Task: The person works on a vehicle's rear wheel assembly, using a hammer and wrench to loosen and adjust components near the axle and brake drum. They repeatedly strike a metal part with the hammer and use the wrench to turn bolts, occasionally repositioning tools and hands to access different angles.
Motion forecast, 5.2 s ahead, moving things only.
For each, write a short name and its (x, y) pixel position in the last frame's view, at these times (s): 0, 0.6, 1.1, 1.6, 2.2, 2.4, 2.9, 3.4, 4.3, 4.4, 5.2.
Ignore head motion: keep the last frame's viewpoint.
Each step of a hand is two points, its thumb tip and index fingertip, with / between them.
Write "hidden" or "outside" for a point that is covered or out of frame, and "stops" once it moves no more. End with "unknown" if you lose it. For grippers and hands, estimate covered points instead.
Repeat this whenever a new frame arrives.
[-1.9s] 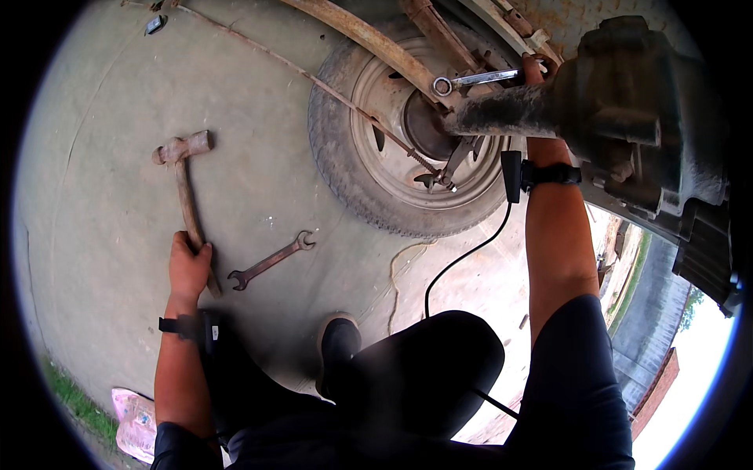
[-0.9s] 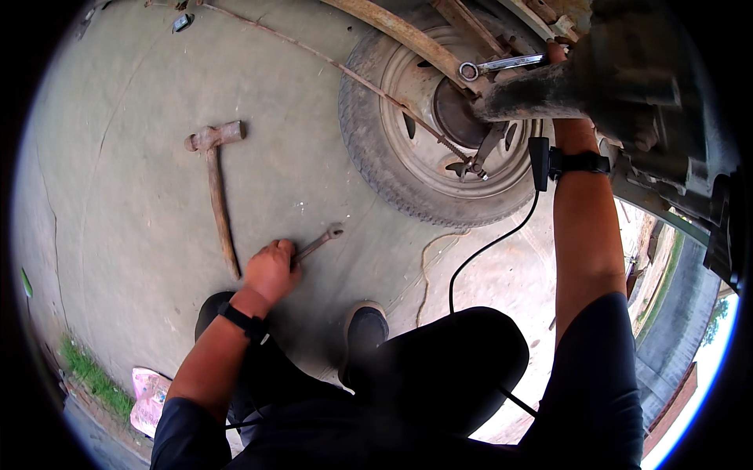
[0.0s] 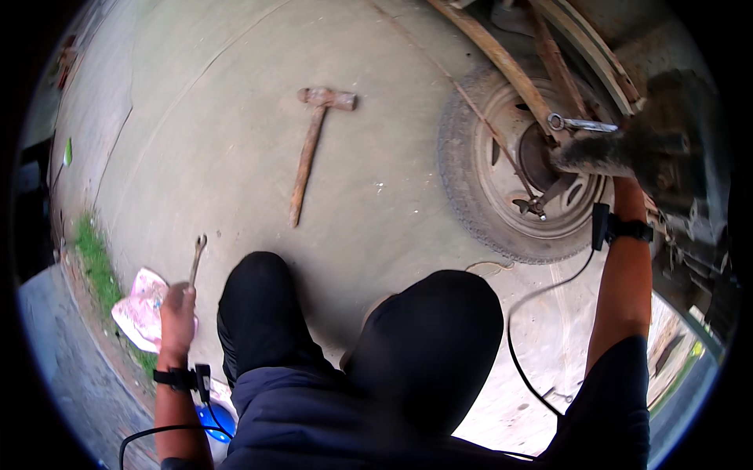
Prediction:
rusty open-ended wrench: (194, 273) (88, 148) (237, 68) (250, 99) (380, 113) (418, 168) (509, 192) (497, 177) (500, 173) (500, 172) (507, 178)
left hand: (190, 290)/(189, 287) (91, 162)/(92, 168) (228, 75)/(220, 84) (240, 102)/(235, 108) (328, 102)/(334, 125) (356, 164)/(359, 169) (306, 156)/(309, 156) (302, 166)/(306, 160) stops
right hand: (609, 124)/(620, 106) (612, 139)/(619, 120) (630, 174)/(646, 151) (520, 209)/(526, 207) (375, 71)/(352, 85) (446, 130)/(421, 133) (528, 165)/(510, 164) (520, 152)/(503, 151) (524, 153)/(507, 151) (524, 153)/(507, 152) (529, 154)/(513, 154)

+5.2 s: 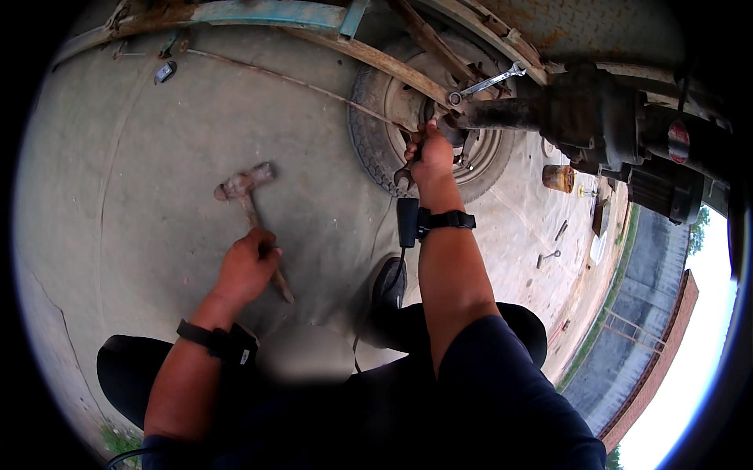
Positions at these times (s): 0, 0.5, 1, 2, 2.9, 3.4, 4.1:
wooden-handled hammer: (251, 211) (251, 211) (251, 212) (402, 223) (394, 214) (397, 243) (363, 203)
rusty open-ended wrench: (420, 146) (410, 144) (414, 146) (414, 144) (411, 140) (408, 137) (398, 131)
left hand: (276, 253)/(269, 242) (264, 252)/(256, 246) (264, 234)/(249, 231) (397, 244)/(381, 250) (387, 243)/(371, 249) (388, 269)/(373, 268) (355, 226)/(341, 232)
right hand: (433, 122)/(421, 129) (428, 118)/(413, 124) (424, 122)/(407, 131) (414, 122)/(413, 141) (414, 123)/(411, 139) (411, 121)/(408, 136) (406, 118)/(404, 135)

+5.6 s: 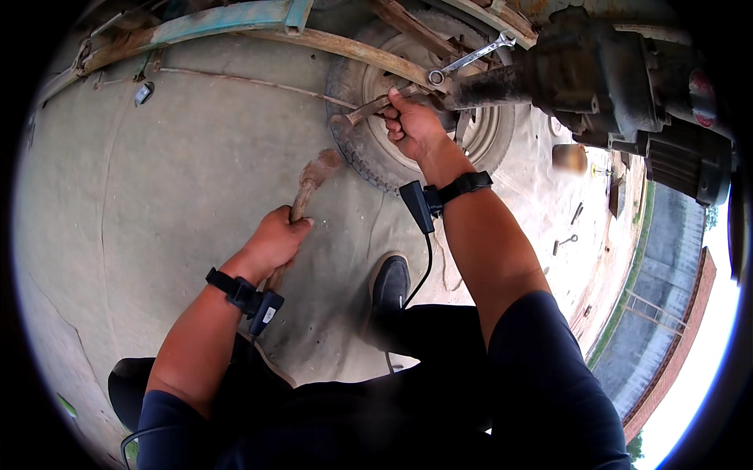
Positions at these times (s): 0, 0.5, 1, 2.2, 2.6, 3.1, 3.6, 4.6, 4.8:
wooden-handled hammer: (300, 204) (277, 198) (273, 199) (270, 196) (280, 204) (305, 219) (424, 248) (368, 241) (308, 228)
rusty open-ended wrench: (376, 106) (378, 112) (375, 117) (425, 145) (424, 143) (428, 142) (428, 139) (423, 136) (423, 135)
left hand: (313, 218)/(302, 229) (289, 215)/(282, 225) (285, 215)/(278, 227) (285, 212)/(279, 224) (294, 221)/(287, 231) (314, 240)/(304, 247) (421, 270)/(407, 270) (371, 263)/(355, 265) (316, 251)/(303, 254)
right hand: (391, 89)/(390, 103) (388, 96)/(386, 109) (388, 98)/(384, 104) (422, 128)/(426, 130) (419, 120)/(427, 130) (416, 112)/(430, 117) (419, 106)/(436, 134) (423, 118)/(421, 127) (421, 135)/(427, 126)

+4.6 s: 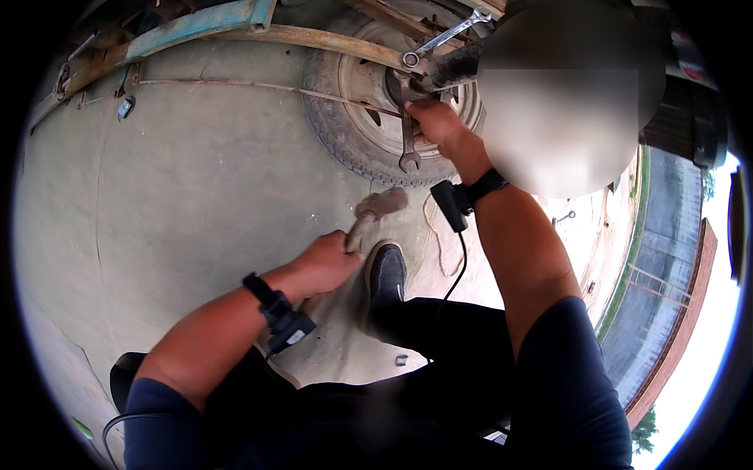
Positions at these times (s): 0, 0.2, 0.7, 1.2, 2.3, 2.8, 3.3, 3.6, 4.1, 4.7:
wooden-handled hammer: (359, 231) (297, 224) (247, 225) (263, 201) (289, 219) (293, 223) (330, 242) (321, 247) (330, 268) (430, 169)
rusty open-ended wrench: (407, 122) (407, 121) (408, 116) (404, 119) (404, 119) (404, 119) (404, 119) (399, 116) (387, 111) (382, 115)
left hand: (363, 254)/(347, 257) (307, 246)/(294, 251) (263, 242)/(258, 250) (292, 208)/(296, 217) (306, 220)/(311, 231) (305, 218)/(312, 228) (333, 240)/(333, 253) (320, 253)/(322, 266) (333, 293)/(331, 297) (425, 227)/(397, 220)
right hand: (405, 103)/(405, 113) (405, 121)/(411, 112) (408, 134)/(429, 118) (276, 284)/(311, 240) (297, 270)/(295, 275) (338, 262)/(333, 236) (391, 205)/(387, 191) (402, 156)/(402, 144) (389, 137)/(386, 135) (389, 138)/(377, 141)

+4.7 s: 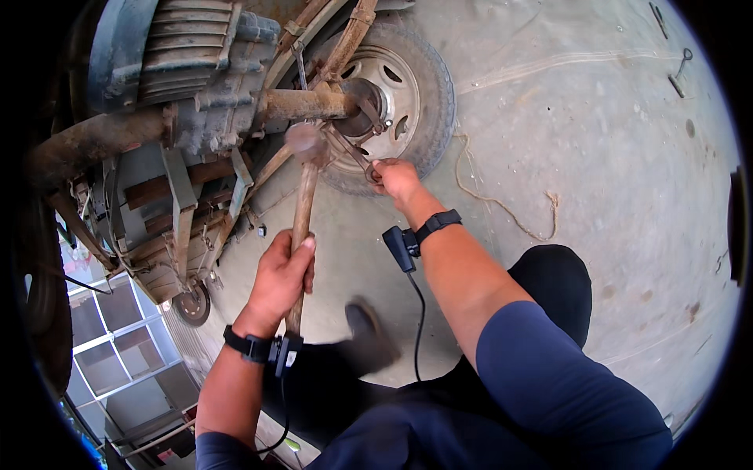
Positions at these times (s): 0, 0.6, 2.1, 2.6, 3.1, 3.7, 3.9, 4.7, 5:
wooden-handled hammer: (304, 206) (303, 155) (332, 131) (353, 117) (356, 129) (352, 127) (355, 144) (318, 249) (316, 242)
left hand: (314, 242)/(315, 242) (334, 188)/(319, 182) (339, 151)/(329, 142) (334, 144)/(328, 128) (329, 148)/(326, 137) (327, 145)/(324, 133) (332, 160)/(330, 147) (311, 260)/(306, 255) (305, 215)/(300, 202)
right hand: (374, 160)/(372, 167) (374, 162)/(371, 168) (370, 167)/(367, 173) (368, 169)/(367, 176) (369, 169)/(367, 178) (370, 173)/(367, 183) (370, 173)/(368, 182) (346, 160)/(350, 177) (347, 155)/(356, 174)

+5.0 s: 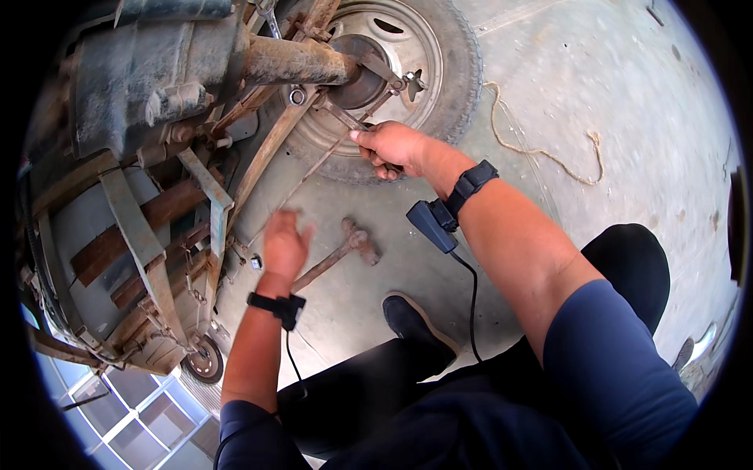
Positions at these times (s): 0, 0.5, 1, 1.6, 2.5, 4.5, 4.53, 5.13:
rusty open-ended wrench: (349, 121) (343, 129) (319, 136) (349, 157) (365, 123) (339, 131) (336, 133) (307, 145)
left hand: (310, 227)/(298, 213) (276, 142)/(264, 134) (277, 146)/(261, 136) (362, 164)/(372, 166) (360, 119)/(367, 117) (359, 138)/(363, 150) (357, 143)/(358, 157) (313, 156)/(313, 173)
right hand: (351, 134)/(368, 155) (341, 145)/(356, 167) (310, 155)/(311, 177) (358, 186)/(360, 197) (438, 49)/(444, 30) (436, 57)/(444, 30) stops

